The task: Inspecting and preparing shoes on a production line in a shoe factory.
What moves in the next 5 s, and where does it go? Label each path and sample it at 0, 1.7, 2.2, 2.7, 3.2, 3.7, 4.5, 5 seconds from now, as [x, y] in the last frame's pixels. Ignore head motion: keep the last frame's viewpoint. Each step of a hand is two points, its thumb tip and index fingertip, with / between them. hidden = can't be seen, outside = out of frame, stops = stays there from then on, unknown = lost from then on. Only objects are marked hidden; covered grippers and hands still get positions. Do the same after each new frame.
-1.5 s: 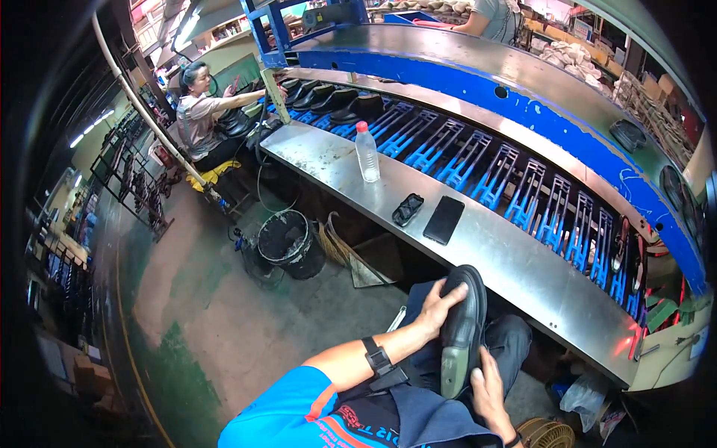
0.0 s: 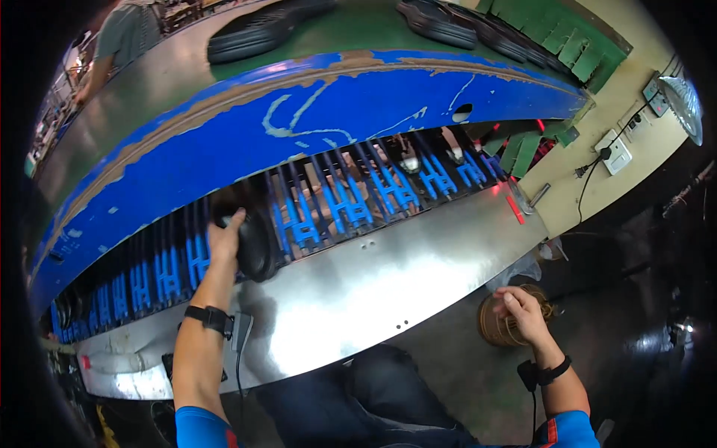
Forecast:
black shoe with attached sole: [251, 237] [225, 234] stops
black shoe upper on last: [407, 155] [407, 155] [407, 155] [407, 155] hidden hidden [394, 239] [392, 248]
black rubber sole: [263, 31] [263, 31] [263, 31] [263, 31] [263, 31] [263, 31] [263, 31] [240, 20]
left hand: [246, 214]/[232, 215] [294, 301]/[261, 282] unknown

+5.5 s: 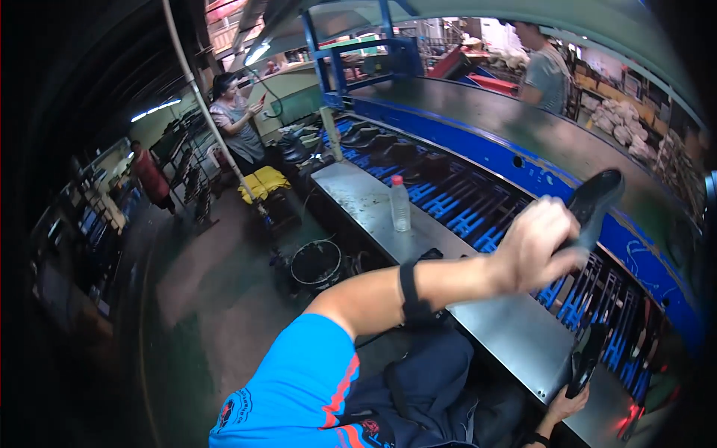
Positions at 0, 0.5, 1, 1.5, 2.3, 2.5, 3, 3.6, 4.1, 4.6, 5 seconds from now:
black shoe upper on last: [586, 356] [593, 367] [474, 425] [478, 425] [456, 412] [440, 424] [439, 426] [440, 432] [440, 440] [469, 443] [483, 444]
black rubber sole: [589, 213] [438, 358] [431, 373] [402, 372] [437, 363] [438, 385] [437, 394] [436, 402] [444, 417] [463, 411] [494, 409]
left hand: [576, 258]/[566, 241] [427, 420]/[423, 412] [455, 329]/[459, 320] [414, 321]/[442, 338] [447, 315]/[478, 345] [443, 358]/[468, 379] [441, 373]/[465, 390] [439, 386]/[463, 399] [425, 436]/[463, 404] outside/[476, 389] [453, 430]/[498, 396]
right hand: [570, 388]/[590, 383] [604, 386]/[620, 370] [519, 399]/[522, 387] [518, 435]/[469, 424] [481, 414]/[447, 401] [460, 434]/[433, 412] [458, 437]/[436, 418] [459, 442]/[436, 426] [451, 447]/[431, 430] outside/[457, 421] [504, 437]/[485, 411]

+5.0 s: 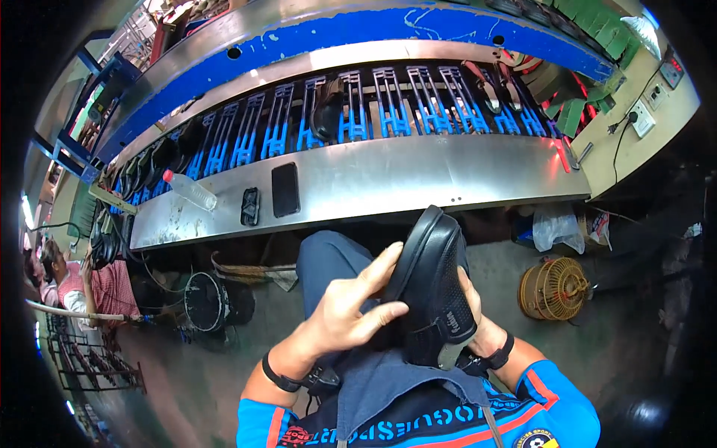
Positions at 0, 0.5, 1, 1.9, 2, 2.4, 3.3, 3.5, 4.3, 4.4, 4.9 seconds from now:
black shoe upper on last: [439, 297] [436, 297] [432, 296] [327, 316] [327, 317] [335, 315] [343, 323] [344, 323] [343, 323] [350, 313] [379, 242]
black rubber sole: [411, 258] [401, 261] [398, 262] [336, 273] [336, 274] [342, 276] [341, 278] [337, 275] [344, 287] [355, 280] [382, 293]
left hand: [402, 311]/[395, 245] [383, 307]/[396, 250] [388, 301]/[392, 245] [294, 288]/[317, 241] [299, 290]/[317, 239] [331, 277]/[304, 228] [339, 292]/[314, 239] [335, 294]/[314, 244] [295, 260]/[314, 239] [305, 255]/[337, 239] [339, 239]/[360, 240]
right hand: [459, 264]/[415, 262] [452, 265]/[412, 268] [452, 266]/[410, 273] [340, 293]/[330, 240] [340, 290]/[327, 238] [354, 310]/[330, 250] [355, 301]/[338, 257] [356, 288]/[329, 258] [373, 330]/[361, 289] [394, 336]/[371, 306] [377, 246]/[373, 215]

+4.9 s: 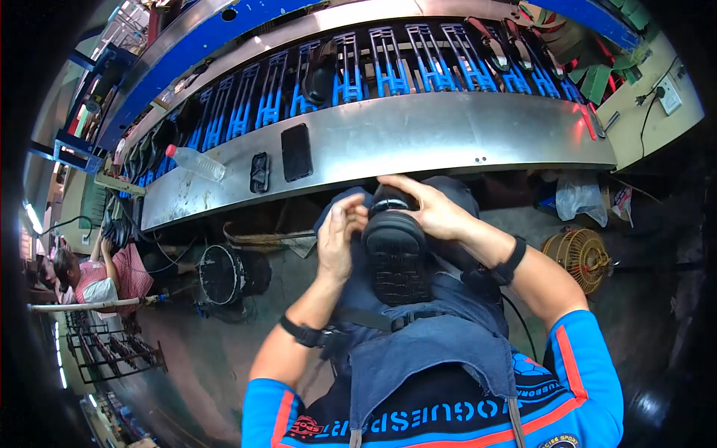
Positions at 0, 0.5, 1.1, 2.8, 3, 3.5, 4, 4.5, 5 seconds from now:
black shoe upper on last: [392, 204] [403, 211] [402, 163] [393, 251] [394, 253] [380, 240] [462, 218] [349, 84] [328, 69]
black rubber sole: [397, 260] [410, 275] [407, 189] [387, 206] [387, 205] [369, 196] [453, 210] [363, 88] hidden
black shoe upper on last: [491, 45] [491, 45] [491, 45] [491, 45] [491, 45] [491, 45] [491, 45] [480, 58] [490, 67]
left hand: [348, 202]/[372, 202] [388, 325]/[394, 321] [399, 196]/[394, 188] [407, 230]/[363, 185] [407, 229]/[360, 181] [345, 197]/[345, 193] [452, 255]/[444, 205] [347, 58]/[332, 60] [425, 49]/[433, 24]
right hand: [390, 208]/[385, 174] [448, 314]/[445, 307] [411, 202]/[422, 182] [406, 216]/[407, 174] [414, 215]/[409, 175] [435, 254]/[430, 227] [506, 182]/[476, 195] [474, 66]/[492, 49] [510, 129]/[518, 115]

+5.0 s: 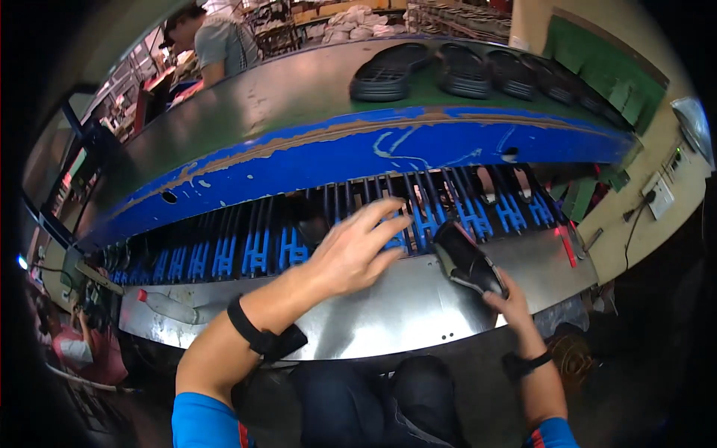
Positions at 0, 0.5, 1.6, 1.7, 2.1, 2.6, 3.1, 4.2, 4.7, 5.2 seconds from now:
black shoe upper on last: [468, 261] [475, 295] outside outside outside outside outside outside outside outside
black rubber sole: [463, 71] [482, 68] [325, 430] [315, 441] outside outside outside outside outside outside
left hand: [394, 255]/[405, 222] [483, 94]/[470, 80] [274, 384]/[288, 376] [267, 398]/[285, 385] [261, 401]/[306, 403] outside outside outside outside/[402, 446] outside/[386, 447]
right hand: [487, 295]/[496, 272] [477, 320]/[489, 303] [447, 420]/[432, 397] [465, 425]/[424, 420] [465, 435]/[423, 434] outside outside outside [454, 432]/[413, 422] [444, 431]/[401, 419]

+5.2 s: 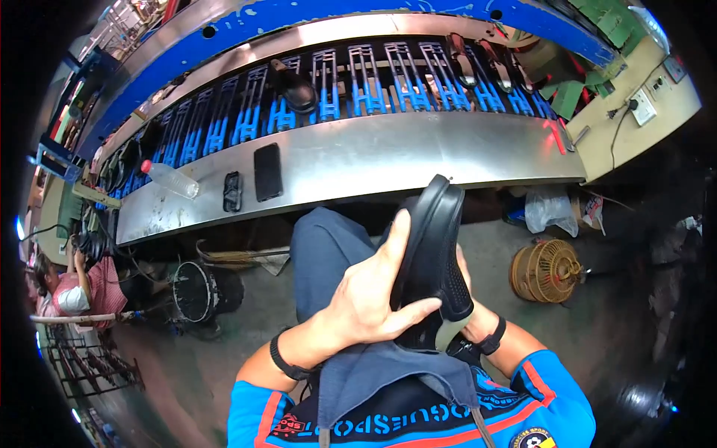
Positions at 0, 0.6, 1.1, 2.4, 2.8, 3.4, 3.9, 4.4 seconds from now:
black shoe upper on last: [439, 269] [327, 292] [350, 295] [360, 286] [370, 253] [381, 216] [378, 192] [390, 226]
black rubber sole: [417, 237] [338, 237] [359, 249] [375, 344] [393, 249] [398, 257] [383, 206] [378, 240]
left hand: [427, 298]/[405, 214] [295, 270]/[331, 229] [352, 275]/[308, 199] [335, 226]/[360, 233] [360, 197]/[373, 201] [391, 297]/[397, 279] [374, 218]/[369, 206] [367, 256]/[365, 222]
right hand: [456, 239]/[410, 231] [356, 273]/[358, 217] [358, 282]/[350, 219] [381, 307]/[340, 296] [391, 179]/[384, 193] [427, 287]/[422, 267] [387, 217]/[394, 193] [393, 247]/[379, 218]

